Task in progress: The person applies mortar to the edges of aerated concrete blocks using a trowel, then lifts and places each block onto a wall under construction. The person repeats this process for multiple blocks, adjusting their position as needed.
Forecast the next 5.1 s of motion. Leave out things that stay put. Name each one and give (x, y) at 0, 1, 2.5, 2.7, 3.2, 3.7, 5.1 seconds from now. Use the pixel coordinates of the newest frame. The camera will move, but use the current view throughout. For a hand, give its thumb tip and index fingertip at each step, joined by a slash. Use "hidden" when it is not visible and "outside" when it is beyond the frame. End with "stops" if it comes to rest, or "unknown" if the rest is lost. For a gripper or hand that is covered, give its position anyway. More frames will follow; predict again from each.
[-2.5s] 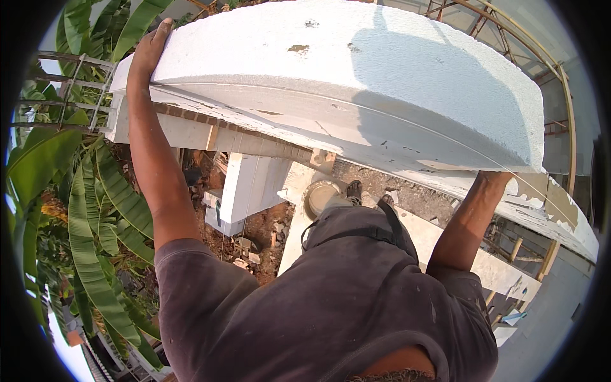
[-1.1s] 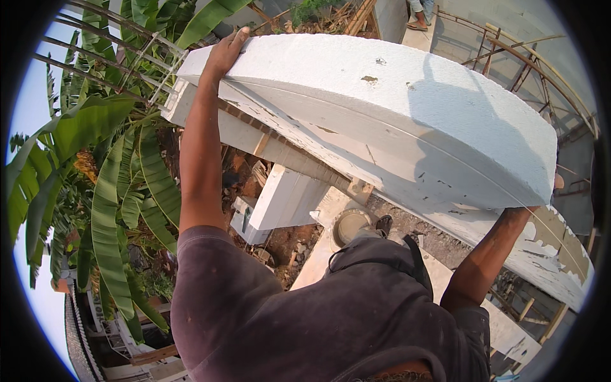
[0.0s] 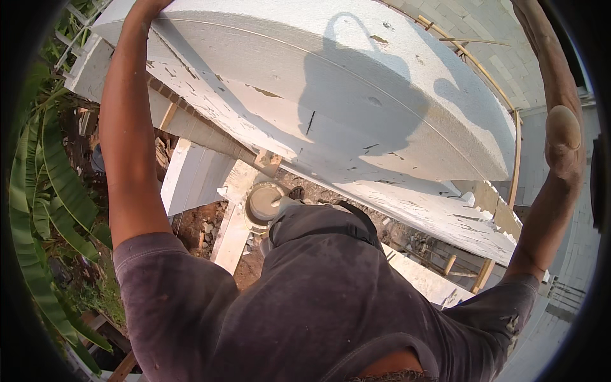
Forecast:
white aerated concrete block: (353, 72) (317, 59) (388, 83) (388, 83) (388, 83) hidden hidden
left hand: outside outside outside (153, 119)/(173, 107) (277, 217)/(273, 217) (383, 204)/(376, 199) (406, 293)/(406, 287)
right hand: (537, 190)/(531, 48) (264, 45)/outside (407, 210)/(416, 195) (374, 235)/(380, 227) (395, 235)/(396, 232) (389, 296)/(384, 297) (337, 285)/(336, 278)

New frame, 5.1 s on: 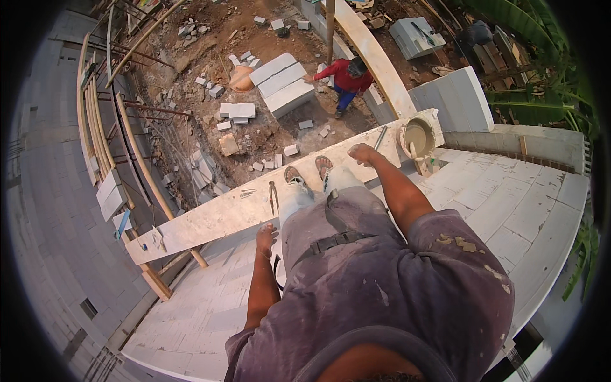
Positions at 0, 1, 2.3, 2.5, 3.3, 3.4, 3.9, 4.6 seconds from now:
white aerated concrete block: (290, 98) (290, 98) (290, 98) (290, 98) (290, 98) (290, 98) (290, 98) (323, 115)
left hand: (270, 223)/(271, 224) (293, 177)/(294, 181) (298, 137)/(296, 140) (299, 142)/(297, 145) (307, 128)/(306, 133) (308, 128)/(308, 132) (307, 128)/(305, 132) (300, 102)/(308, 111)
right hand: (347, 153)/(350, 156) (344, 156)/(345, 158) (332, 133)/(334, 134) (333, 133)/(335, 135) (336, 124)/(337, 127) (337, 124)/(338, 128) (333, 127)/(335, 130) (336, 91)/(335, 99)

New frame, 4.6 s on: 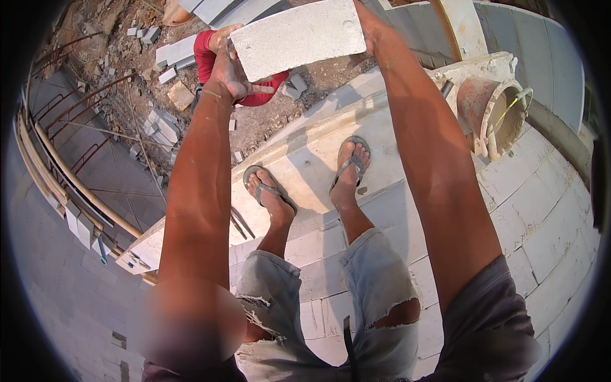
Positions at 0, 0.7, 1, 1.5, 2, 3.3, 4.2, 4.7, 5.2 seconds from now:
white aerated concrete block: (298, 40) (414, 299) (476, 332) (529, 287) (519, 259) (558, 312) (545, 288) (497, 277) (506, 300)
mortar-covered trowel: (493, 143) (493, 143) (493, 143) (493, 143) (475, 123) (511, 332) (492, 141) stops
left hand: (225, 35)/(258, 48) (316, 341)/(311, 269) (429, 352)/(401, 287) (514, 349)/(492, 283) (512, 353)/(532, 318) unknown
right hand: outside/(329, 8) (443, 310)/(424, 257) (479, 326)/(456, 297) (514, 268)/(492, 253) (475, 130)/(478, 131) (505, 350)/(524, 340) (466, 213)/(488, 193) (466, 237)/(480, 214) (475, 288)/(492, 249)

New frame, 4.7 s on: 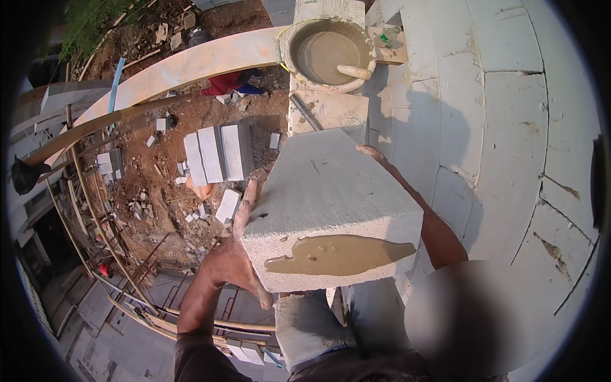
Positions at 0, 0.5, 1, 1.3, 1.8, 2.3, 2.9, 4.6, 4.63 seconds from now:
left hand: (275, 272)/(251, 195) (266, 256)/(239, 190) unknown
right hand: (365, 178)/(361, 149) (386, 214)/(376, 166) (494, 374)/(487, 312) (357, 374)/outside (471, 341)/(470, 337) outside/(452, 368) outside unknown

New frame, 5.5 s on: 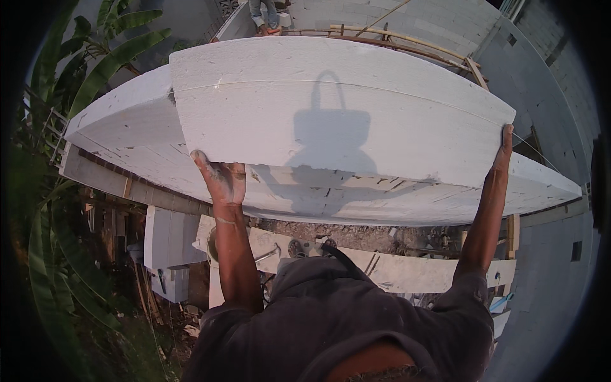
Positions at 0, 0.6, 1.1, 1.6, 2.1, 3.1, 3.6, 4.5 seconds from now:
white aerated concrete block: (339, 110) (329, 94) (328, 97) (330, 107) (339, 103) (323, 98) (340, 95) (358, 107)
left hand: (194, 154)/(211, 129) (217, 136)/(231, 149) (217, 136)/(233, 151) (209, 141)/(225, 151) (205, 140)/(219, 150) (227, 140)/(235, 150) (184, 41)/(186, 39) (188, 56)/(180, 58)
right hand: (505, 123)/(493, 119) (498, 137)/(490, 117) (498, 141)/(491, 121) (497, 143)/(489, 116) (491, 139)/(484, 115) (497, 134)/(486, 116) (505, 148)/(479, 121) (489, 129)/(471, 115)

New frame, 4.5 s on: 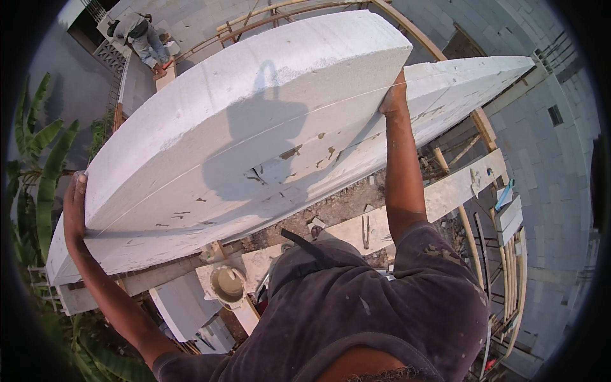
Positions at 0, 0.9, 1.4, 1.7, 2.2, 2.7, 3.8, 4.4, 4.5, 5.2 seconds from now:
white aerated concrete block: (243, 119) (234, 119) (239, 119) (221, 124) (182, 159) (185, 154) (154, 281) stops
left hand: (81, 176)/(80, 175) (78, 178)/(79, 175) (80, 175)/(81, 172) (81, 177)/(78, 176) (91, 169)/(84, 167) (93, 169)/(92, 156) (229, 263)/(234, 261) (326, 311)/(328, 306) (343, 310)/(346, 304) (352, 295)/(352, 289)
right hand: (402, 57)/(376, 51) (395, 46)/(377, 44) (390, 49)/(379, 43) (461, 67)/(459, 53) outside (350, 1)/outside (198, 273)/(207, 269) (288, 265)/(289, 255) (290, 272)/(289, 262) (286, 316)/(287, 306)

